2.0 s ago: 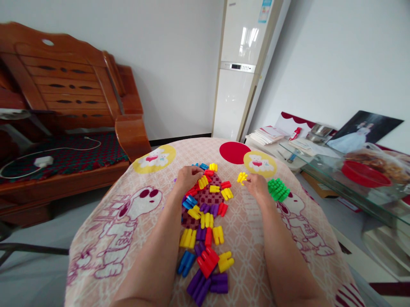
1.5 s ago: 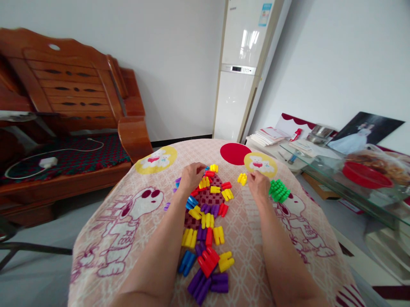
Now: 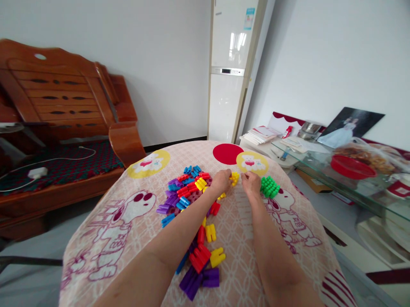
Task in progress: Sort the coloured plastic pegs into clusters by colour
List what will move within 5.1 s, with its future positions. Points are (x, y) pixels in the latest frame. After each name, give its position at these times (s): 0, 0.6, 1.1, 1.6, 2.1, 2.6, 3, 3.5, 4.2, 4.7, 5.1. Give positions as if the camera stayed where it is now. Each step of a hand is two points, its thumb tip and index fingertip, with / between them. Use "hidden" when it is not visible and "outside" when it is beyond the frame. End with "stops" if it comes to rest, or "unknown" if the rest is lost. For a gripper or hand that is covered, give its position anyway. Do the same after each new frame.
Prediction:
yellow peg: (233, 180) (221, 183) stops
yellow peg: (222, 196) (222, 196) (218, 191) (240, 178) (241, 179) (242, 179) (243, 179) (241, 178) (241, 178) (238, 177) hidden
left hand: (230, 180)/(230, 177) (211, 171)/(212, 167) (176, 178)/(176, 177) stops
right hand: (242, 174)/(242, 178) (245, 176)/(242, 172) (220, 195)/(219, 191) (237, 172)/(237, 170) (244, 175)/(242, 177) (239, 183)/(238, 177) (246, 180)/(242, 176) (245, 180)/(238, 172) (241, 182)/(238, 176) (233, 176)/(233, 174) (229, 187)/(232, 184)

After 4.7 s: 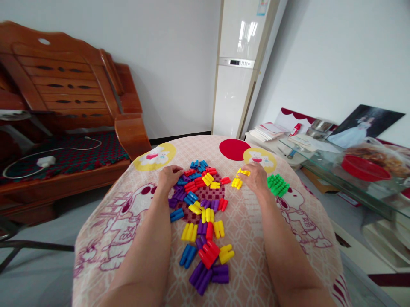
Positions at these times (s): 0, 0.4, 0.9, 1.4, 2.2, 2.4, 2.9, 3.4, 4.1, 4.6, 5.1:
yellow peg: (208, 179) (208, 179) (208, 179) (210, 179) (225, 181) (250, 171) (247, 174) (247, 178) (247, 178) (247, 178) hidden
left hand: (182, 172)/(182, 171) (182, 171)/(183, 171) (181, 171)/(182, 171) (207, 178)/(208, 176) (222, 178)/(224, 173) (218, 172)/(219, 169) (217, 172)/(218, 172) (213, 170)/(213, 170) (211, 170)/(211, 169) (205, 169)/(207, 168) (190, 167)/(191, 165)
right hand: (241, 172)/(241, 170) (237, 183)/(239, 180) (240, 174)/(241, 173) (224, 178)/(225, 179) (228, 179)/(227, 180) (250, 170)/(254, 171) (242, 182)/(248, 183) (252, 169)/(250, 175) (247, 186)/(246, 169) (246, 186)/(246, 166) (202, 206)/(205, 204)

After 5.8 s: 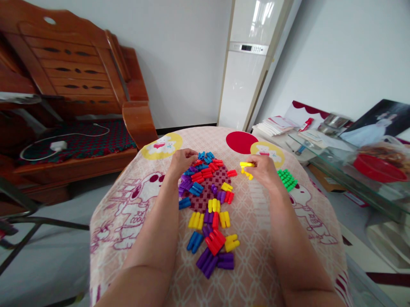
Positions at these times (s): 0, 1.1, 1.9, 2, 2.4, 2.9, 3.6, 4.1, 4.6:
yellow peg: (247, 165) (256, 170) hidden hidden hidden hidden hidden hidden hidden
yellow peg: (214, 206) (214, 206) (218, 190) (233, 176) (261, 178) (263, 183) (262, 183) (261, 181) (258, 176)
right hand: (246, 168)/(244, 166) (263, 171)/(259, 165) (217, 196)/(225, 197) (231, 182)/(237, 185) (260, 173)/(259, 177) (261, 177)/(261, 186) (262, 178)/(261, 184) (264, 176)/(263, 179) (262, 171)/(258, 172)

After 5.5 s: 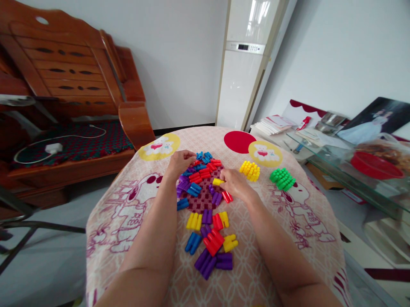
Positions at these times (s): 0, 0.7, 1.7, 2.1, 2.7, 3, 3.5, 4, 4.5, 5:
yellow peg: (218, 182) (246, 165) hidden hidden hidden hidden hidden hidden hidden hidden
yellow peg: (224, 219) (224, 219) (224, 219) (224, 219) (248, 167) hidden hidden hidden hidden hidden
yellow peg: (191, 222) (191, 222) (191, 222) (191, 222) (237, 165) (234, 164) (244, 166) hidden hidden hidden
yellow peg: (197, 223) (197, 223) (197, 223) (197, 223) (197, 223) (197, 223) (197, 223) (197, 223) (201, 216) (237, 176)
left hand: (196, 159)/(196, 157) (196, 159)/(197, 158) (196, 159)/(197, 158) (195, 158)/(196, 157) (232, 166)/(233, 164) (229, 161)/(232, 160) (239, 161)/(240, 162) (214, 164)/(216, 164) (200, 211)/(203, 211) (233, 174)/(233, 173)
right hand: (223, 183)/(222, 182) (251, 168)/(247, 165) (230, 196)/(229, 197) (214, 215)/(211, 215) (248, 156)/(247, 159) (268, 160)/(265, 159) (263, 160)/(260, 161) (263, 159)/(255, 164) stops

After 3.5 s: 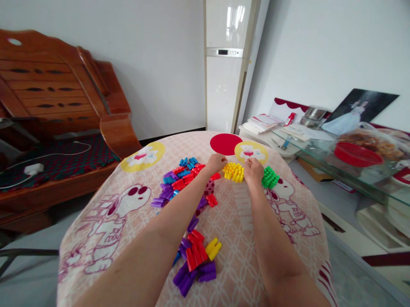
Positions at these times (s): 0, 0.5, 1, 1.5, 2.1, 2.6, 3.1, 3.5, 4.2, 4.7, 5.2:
yellow peg: (173, 231) (173, 231) (180, 225) (218, 179) (228, 177) hidden hidden hidden hidden hidden hidden
yellow peg: (213, 249) (213, 249) (213, 249) (213, 249) (213, 249) (213, 249) (213, 249) (214, 251) (219, 167) (226, 170) hidden
red peg: (211, 200) (211, 200) (211, 200) (211, 200) (211, 200) (210, 198) (206, 188) (202, 179) hidden hidden hidden
left hand: (224, 163)/(226, 164) (194, 169)/(197, 170) (183, 219)/(187, 218) (215, 178)/(215, 176) (216, 170)/(217, 167) (209, 196)/(213, 195) (204, 183)/(203, 181) (221, 248)/(220, 238) (217, 169)/(218, 165) (218, 168)/(219, 165) (186, 176)/(192, 173)
right hand: (247, 160)/(245, 161) (247, 159)/(241, 164) (247, 160)/(241, 165) (247, 159)/(241, 165) (247, 160)/(241, 165) (246, 160)/(240, 166) (246, 160)/(241, 165) (246, 160)/(241, 165) (246, 161)/(241, 166) (246, 161)/(241, 166) (245, 152)/(241, 152)

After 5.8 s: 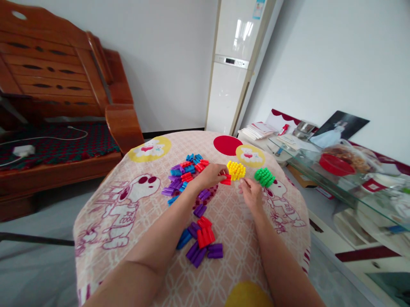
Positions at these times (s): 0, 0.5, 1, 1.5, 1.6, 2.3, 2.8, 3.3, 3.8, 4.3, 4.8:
red peg: (226, 180) (232, 189) (238, 188) (245, 186) (245, 186) (243, 185) (243, 185) (242, 185) (242, 186) stops
red peg: hidden (187, 177) (198, 172) (209, 167) (211, 166) (234, 186) (234, 189) (232, 182) (236, 185) stops
left hand: (223, 177)/(226, 176) (219, 173)/(222, 170) (199, 169)/(200, 166) (204, 170)/(204, 166) (213, 171)/(213, 167) (232, 188)/(240, 185) (236, 193)/(232, 188) (231, 184)/(228, 181) (233, 187)/(235, 186) (236, 187)/(237, 185) (185, 176)/(185, 174)
right hand: (242, 180)/(238, 183) (236, 191)/(235, 193) (240, 189)/(241, 193) (246, 187)/(248, 190) (246, 187)/(247, 190) (244, 186)/(245, 190) (243, 186)/(245, 190) (243, 186)/(244, 190) (244, 184)/(245, 191) (243, 183)/(245, 193) (246, 181)/(247, 192)

